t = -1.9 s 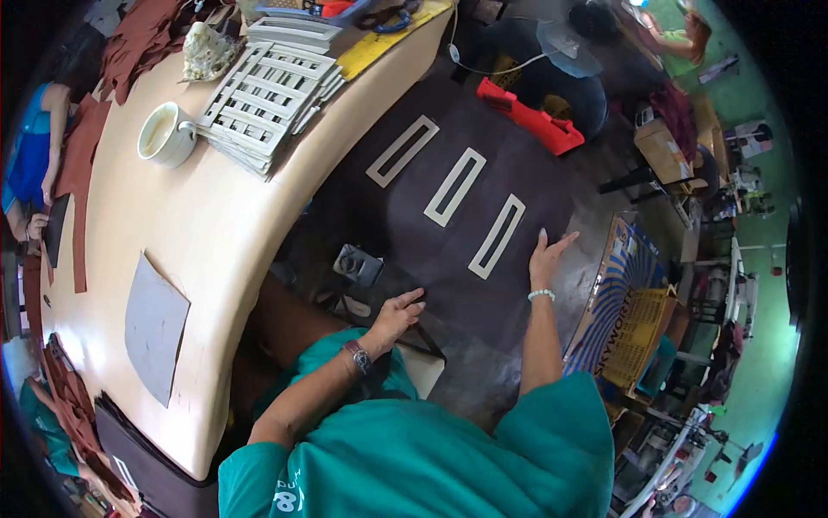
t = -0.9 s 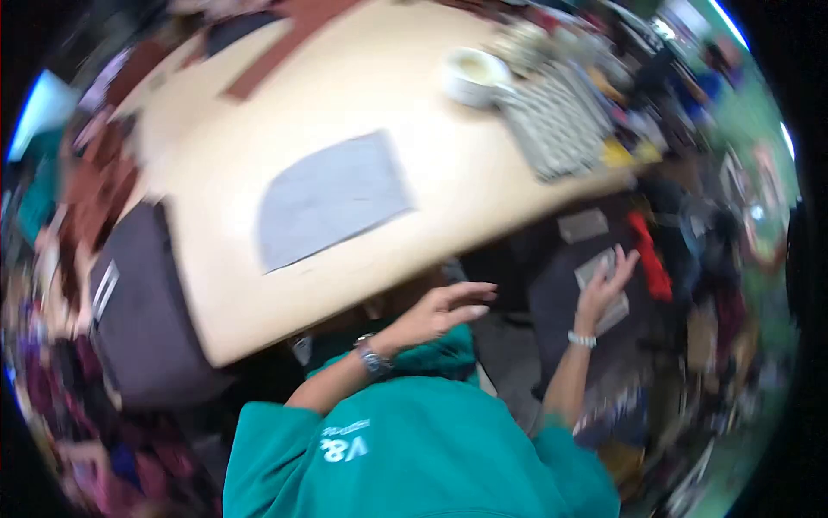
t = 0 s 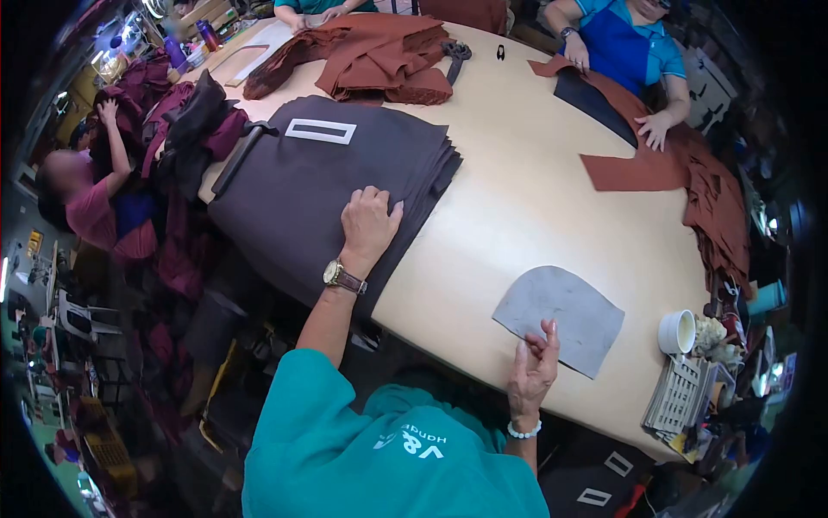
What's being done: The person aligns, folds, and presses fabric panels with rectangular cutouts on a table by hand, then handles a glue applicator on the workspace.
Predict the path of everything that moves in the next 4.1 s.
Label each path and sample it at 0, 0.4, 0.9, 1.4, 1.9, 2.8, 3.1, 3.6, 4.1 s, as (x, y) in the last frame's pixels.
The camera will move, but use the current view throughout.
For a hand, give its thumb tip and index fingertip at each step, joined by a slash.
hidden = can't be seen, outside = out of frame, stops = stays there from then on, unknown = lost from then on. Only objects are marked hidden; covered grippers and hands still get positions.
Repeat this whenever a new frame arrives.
dark fabric panel with white rectangular frame: (317, 185) (317, 185) (316, 186) (307, 188) (300, 196) (317, 194) (363, 256) (490, 325) (549, 342)
left hand: (399, 205)/(386, 196) (394, 204)/(388, 196) (391, 202)/(385, 203) (369, 191)/(368, 198) (356, 211)/(350, 215) (269, 110)/(292, 102) (476, 299)/(480, 289) (546, 391)/(558, 368) (543, 351)/(555, 313)
right hand: (523, 346)/(553, 320) (525, 347)/(551, 320) (523, 345)/(547, 320) (522, 346)/(555, 320) (521, 346)/(557, 320) (522, 344)/(555, 320) (530, 339)/(561, 314) (603, 353)/(636, 334) (640, 334)/(673, 314)

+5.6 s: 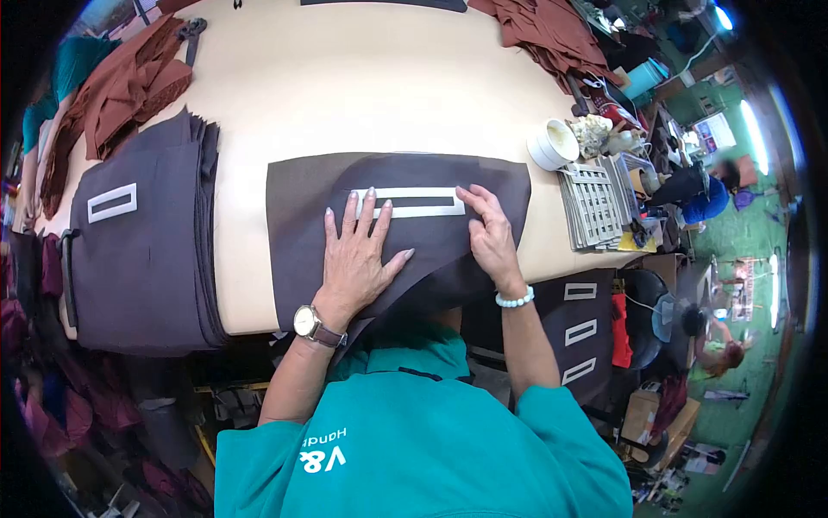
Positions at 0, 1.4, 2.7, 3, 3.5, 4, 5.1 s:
dark fabric panel with white rectangular frame: (401, 236) (375, 243) (381, 249) (380, 247) (362, 247) (412, 249) outside
left hand: (406, 253)/(387, 205) (330, 281)/(305, 241) stops
right hand: (474, 223)/(458, 190) (445, 228)/(434, 188) (464, 232)/(457, 192) (435, 238)/(436, 202) (366, 238)/(358, 198) (506, 262)/(556, 230) outside

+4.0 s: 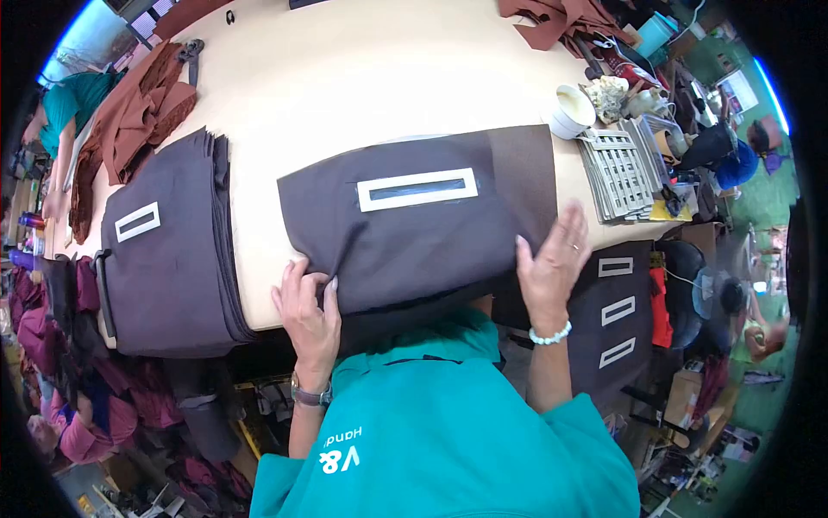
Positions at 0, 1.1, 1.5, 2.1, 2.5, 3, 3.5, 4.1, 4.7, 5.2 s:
dark fabric panel with white rectangular frame: (420, 233) outside (357, 59) (390, 142) (382, 119) (381, 115) (383, 117) (378, 115) (377, 114) (383, 105)

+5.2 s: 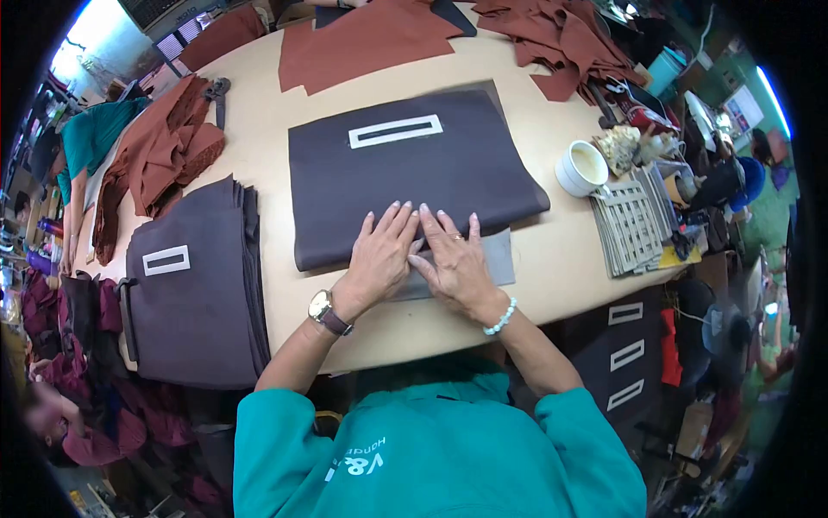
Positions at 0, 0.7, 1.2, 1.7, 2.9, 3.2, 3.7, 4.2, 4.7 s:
dark fabric panel with white rectangular frame: (408, 175) (415, 204) (398, 206) (380, 209) (405, 190) (411, 197) (410, 200) (407, 198) (406, 171)
left hand: (413, 245)/(412, 213) (334, 296)/(309, 260) (330, 293)/(309, 260) (332, 293)/(309, 260) (364, 258)/(344, 229) (513, 258)/(493, 216) (357, 303)/(330, 265) (319, 258)/(300, 261) (271, 204)/(257, 159)
right hand: (409, 261)/(426, 209) (522, 235)/(554, 205) (419, 303)/(434, 251) (378, 134)/(411, 66) (508, 222)/(528, 186) (514, 225)/(534, 189) (512, 223)/(525, 191) (511, 206)/(547, 173) (525, 140)/(545, 114)

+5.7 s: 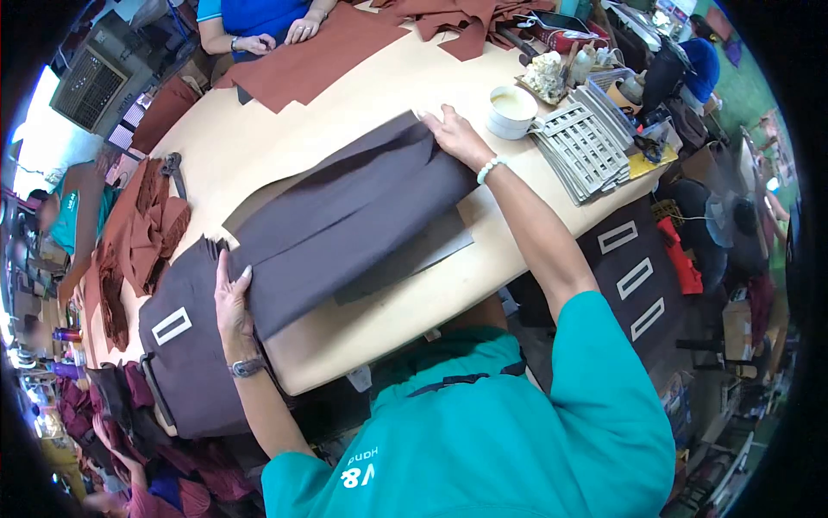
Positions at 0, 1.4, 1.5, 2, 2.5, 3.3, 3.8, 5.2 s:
dark fabric panel with white rectangular frame: (347, 227) (413, 278) (413, 290) (453, 271) (639, 358) (633, 272) (624, 297) (624, 297)
left hand: (250, 271)/(228, 249) (306, 358)/(289, 309) (318, 352)/(304, 309) (313, 339)/(296, 287) (593, 352)/(618, 333) (585, 278)/(588, 249) (561, 304)/(554, 280) (210, 315)/(215, 322)
right hand: (419, 112)/(443, 108) (523, 197)/(529, 148) (523, 223)/(527, 179) (522, 180)/(537, 130) (695, 372)/(709, 355) (658, 212)/(670, 197) (667, 207)/(681, 201) (391, 292)/(378, 257)

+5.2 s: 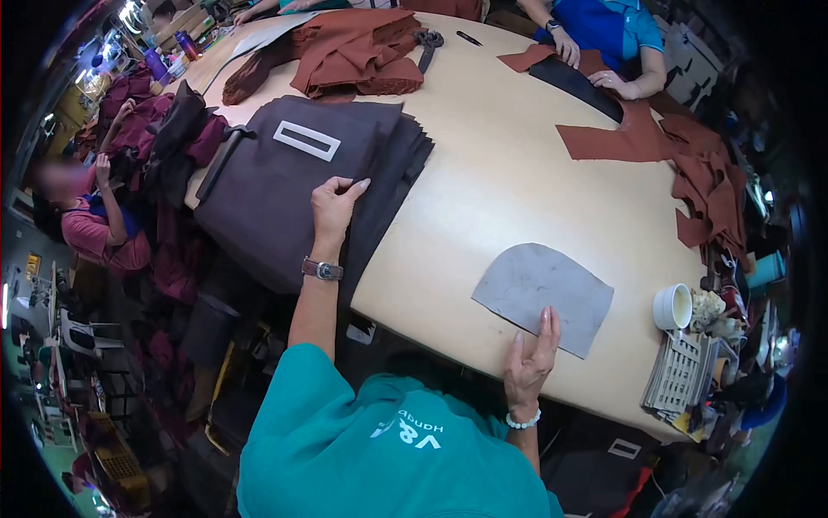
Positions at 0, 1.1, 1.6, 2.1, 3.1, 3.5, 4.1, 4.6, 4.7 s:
dark fabric panel with white rectangular frame: (295, 188) (509, 312) (554, 329) (550, 327) (541, 322) (536, 323) (539, 319) (534, 315) (532, 313)
left hand: (364, 178)/(358, 187) (567, 345)/(574, 323) (509, 334)/(517, 293) unknown
right hand: (524, 337)/(547, 309) (594, 354)/(627, 343) (659, 345)/(689, 334) (668, 306)/(681, 312) (596, 351)/(595, 317) (592, 343)/(602, 315) (592, 344)/(604, 309) (563, 329)/(571, 291) (555, 323)/(565, 288)

